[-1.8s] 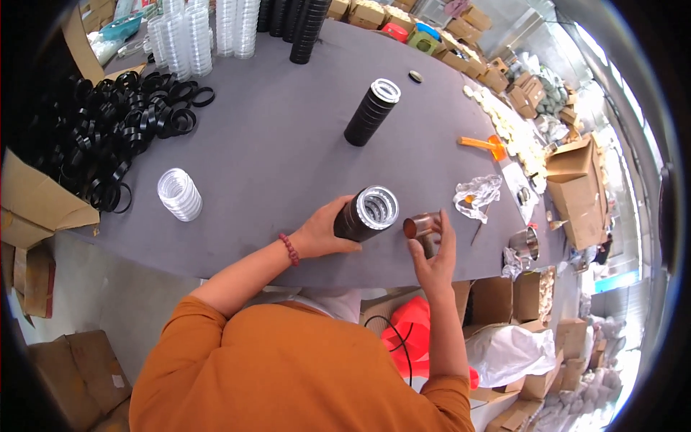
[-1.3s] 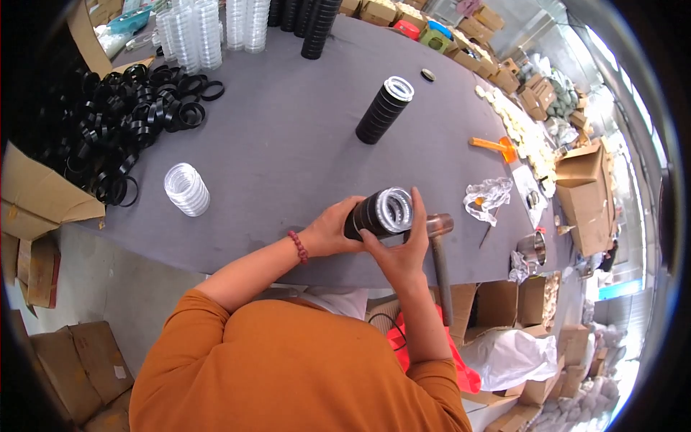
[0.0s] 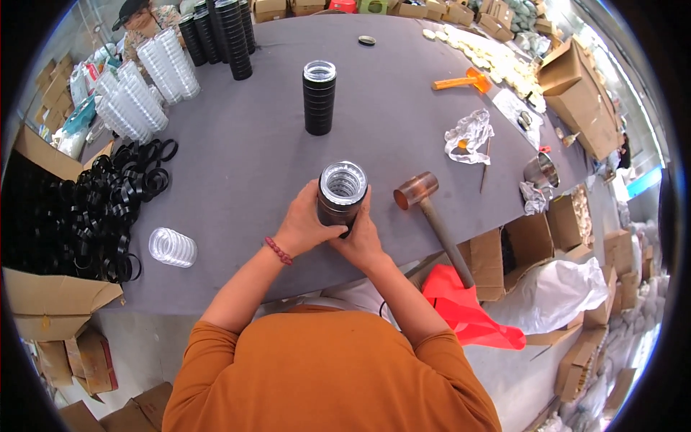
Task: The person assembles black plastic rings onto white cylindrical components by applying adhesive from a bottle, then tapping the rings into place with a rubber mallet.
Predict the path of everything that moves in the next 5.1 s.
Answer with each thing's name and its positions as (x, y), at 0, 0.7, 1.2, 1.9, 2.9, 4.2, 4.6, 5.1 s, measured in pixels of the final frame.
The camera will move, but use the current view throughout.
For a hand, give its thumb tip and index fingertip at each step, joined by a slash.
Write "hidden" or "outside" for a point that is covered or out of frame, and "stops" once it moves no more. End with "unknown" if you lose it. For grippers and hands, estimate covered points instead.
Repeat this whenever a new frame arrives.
amber-headed rubber mallet: (429, 212) (426, 204) (401, 130) (498, 101) (455, 167) hidden hidden (443, 213)
stack of black-ringed lids: (340, 197) (347, 190) (351, 189) (351, 190) (354, 187) (345, 199) stops
left hand: (341, 227)/(328, 183) (368, 216)/(345, 163) (374, 214)/(354, 167) (371, 214)/(352, 170) (369, 215)/(352, 167) (326, 244)/(326, 205) stops
right hand: (327, 233)/(372, 186) (428, 228)/(440, 202) (426, 180)/(429, 141) (463, 171)/(466, 160) (447, 206)/(456, 184) (366, 206)/(360, 169) (356, 213)/(361, 171) (351, 221)/(367, 184)

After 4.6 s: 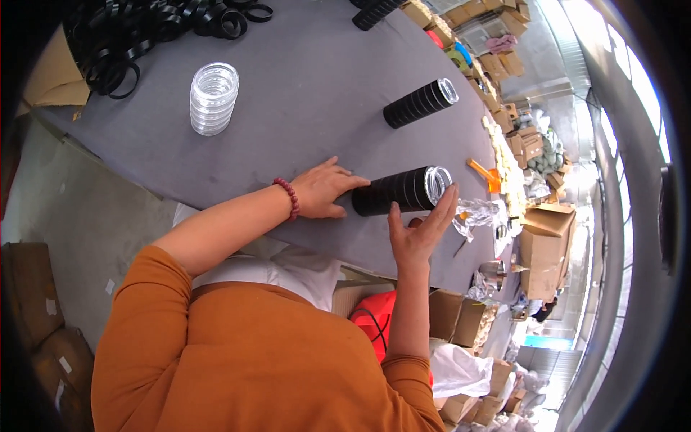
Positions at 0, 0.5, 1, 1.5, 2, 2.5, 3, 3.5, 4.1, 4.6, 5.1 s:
stack of black-ringed lids: (402, 191) (401, 191) (405, 187) (412, 187) (406, 103) (407, 74) (396, 36) (399, 20) stops
stack of black-ringed lids: (420, 103) (420, 103) (420, 103) (420, 103) (420, 103) (416, 95) (411, 53) (413, 35) stops
short stack of clear lids: (213, 98) (213, 98) (213, 98) (213, 98) (213, 98) (213, 98) (213, 98) (213, 98) (213, 98) (212, 98) (182, 96)
left hand: (341, 211)/(365, 181) (341, 212)/(366, 182) (343, 210)/(367, 178) (354, 210)/(368, 176) (354, 136)/(360, 107) (359, 109)/(365, 80) (360, 69)/(361, 44) (366, 49)/(359, 38) (357, 83)/(352, 75) (209, 140)/(185, 99) (138, 104)/(113, 86)
right hand: (401, 207)/(451, 184) (384, 210)/(445, 196) (376, 211)/(446, 200) (357, 200)/(408, 184) (364, 133)/(394, 121) (379, 110)/(402, 106) (376, 71)/(398, 67) (380, 53)/(400, 52) (363, 87)/(382, 77) (223, 139)/(252, 81) (188, 136)/(209, 91)

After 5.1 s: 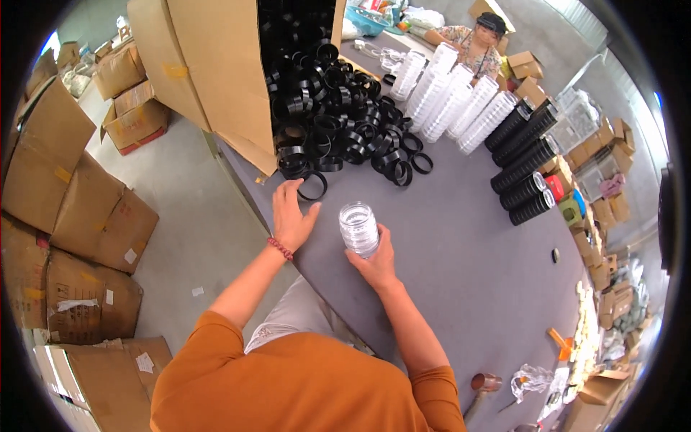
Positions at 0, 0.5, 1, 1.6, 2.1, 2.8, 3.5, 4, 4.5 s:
short stack of clear lids: (358, 229) (382, 254) (361, 240) (319, 216) stops
bunch of black plastic rings: (383, 153) (383, 153) (383, 153) (383, 153) (375, 149) (377, 195) (372, 194) (404, 204) (404, 204)
glue bottle with nozzle: hidden hidden hidden hidden hidden hidden hidden (525, 381) (512, 338)
white rag with pink patch: (531, 381) (531, 381) (531, 381) (531, 381) (531, 381) (531, 381) (531, 381) (525, 374) (523, 364)
left hand: (318, 207)/(301, 179) (376, 272)/(391, 238) (365, 265)/(362, 220) (321, 270)/(297, 227) (300, 206)/(283, 175) (353, 196)/(353, 176) (350, 188)/(352, 167) (401, 254)/(415, 238) (490, 305)/(493, 305)
right hand: (347, 252)/(374, 225) (357, 263)/(377, 242) (341, 255)/(356, 230) (379, 192)/(410, 167) (361, 155)/(371, 130) (398, 214)/(407, 183) (543, 360)/(550, 365) (545, 370)/(545, 371) (550, 369)/(551, 368)

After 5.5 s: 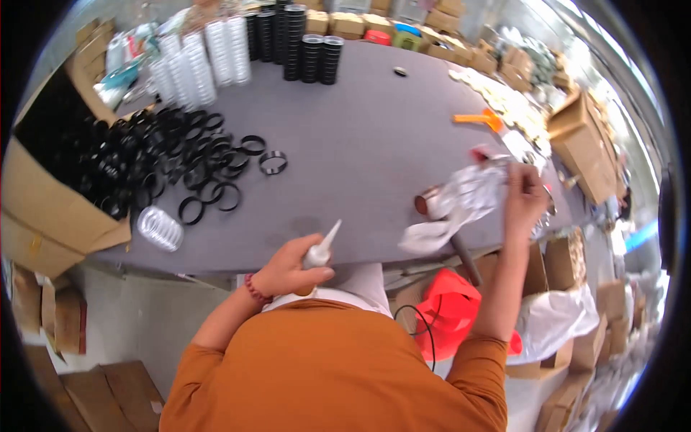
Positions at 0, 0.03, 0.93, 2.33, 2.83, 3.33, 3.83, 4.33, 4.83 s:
glue bottle with nozzle: (315, 259) (313, 259) (309, 251) (318, 256) (327, 256) (306, 282) (313, 270) (316, 271) (298, 289)
white rag with pink patch: (464, 200) (470, 188) (402, 203) (399, 231) (370, 235) (340, 249) (371, 239) (356, 248) (337, 259)
left hand: (326, 276)/(321, 263) (327, 272)/(322, 261) (316, 251)/(330, 237) (326, 254)/(338, 248) (338, 253)/(347, 253) (337, 264)/(342, 263) (328, 260)/(326, 269) (333, 259)/(335, 270) (329, 273)/(330, 282)
right hand: (498, 167)/(498, 176) (511, 159)/(510, 167) (435, 179)/(439, 181) (383, 218)/(390, 201) (382, 223)/(362, 219) (358, 245)/(357, 239) (371, 223)/(362, 223) (355, 242)/(348, 238) (357, 248)/(353, 245)

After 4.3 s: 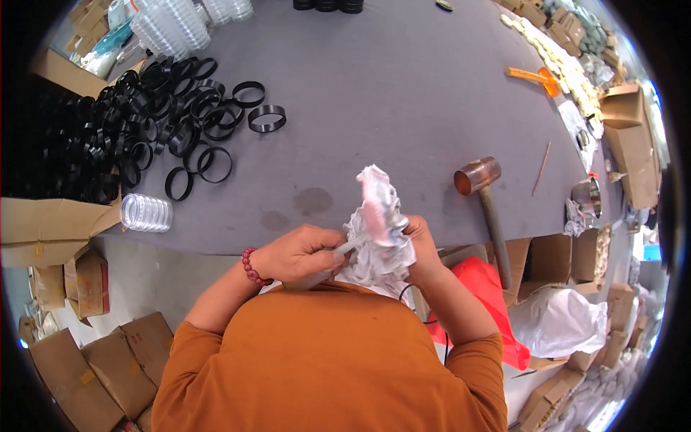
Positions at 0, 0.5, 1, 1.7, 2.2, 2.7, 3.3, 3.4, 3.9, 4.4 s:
glue bottle with nozzle: (321, 269) (298, 284) (312, 270) (321, 240) (319, 254) (313, 266) (313, 242) (315, 239) (317, 227) (317, 221)
white rag with pink patch: (378, 232) (352, 244) (380, 241) (365, 217) (363, 219) (358, 220) (369, 216) (369, 218) (373, 222) (381, 225)
left hand: (343, 257)/(345, 267) (337, 269)/(338, 276) (331, 261)/(327, 276) (333, 236)/(330, 234) (329, 238)/(332, 243) (328, 239)/(341, 242) (324, 231)/(326, 235) (324, 232)/(328, 233) (327, 227)/(328, 216) (326, 222)/(328, 208)
right hand: (375, 237)/(367, 228) (376, 244)/(371, 238) (383, 219)/(370, 216) (373, 193)/(359, 187) (369, 201)/(354, 197) (359, 198)/(351, 197) (377, 188)/(361, 183) (372, 193)/(357, 188) (375, 195)/(360, 188) (356, 212)/(357, 207)

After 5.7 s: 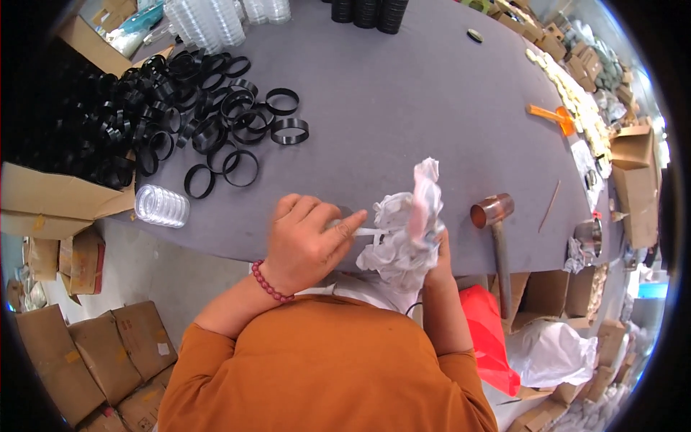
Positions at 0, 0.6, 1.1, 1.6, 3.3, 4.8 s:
glue bottle with nozzle: (338, 229) hidden hidden (335, 236) (336, 256) (401, 201)
white rag with pink patch: (406, 229) (363, 251) (389, 256) (395, 229) (505, 234) (546, 224)
left hand: (345, 234)/(363, 215) (348, 267)/(345, 256) (349, 236)/(358, 226) (343, 245)/(358, 230) (347, 248)/(359, 244) (335, 176)/(311, 131)
right hand: (402, 246)/(399, 222) (390, 257)/(389, 249) (387, 227)/(376, 233) (396, 209)/(382, 200) (521, 216)/(514, 205) (422, 191)/(388, 190)

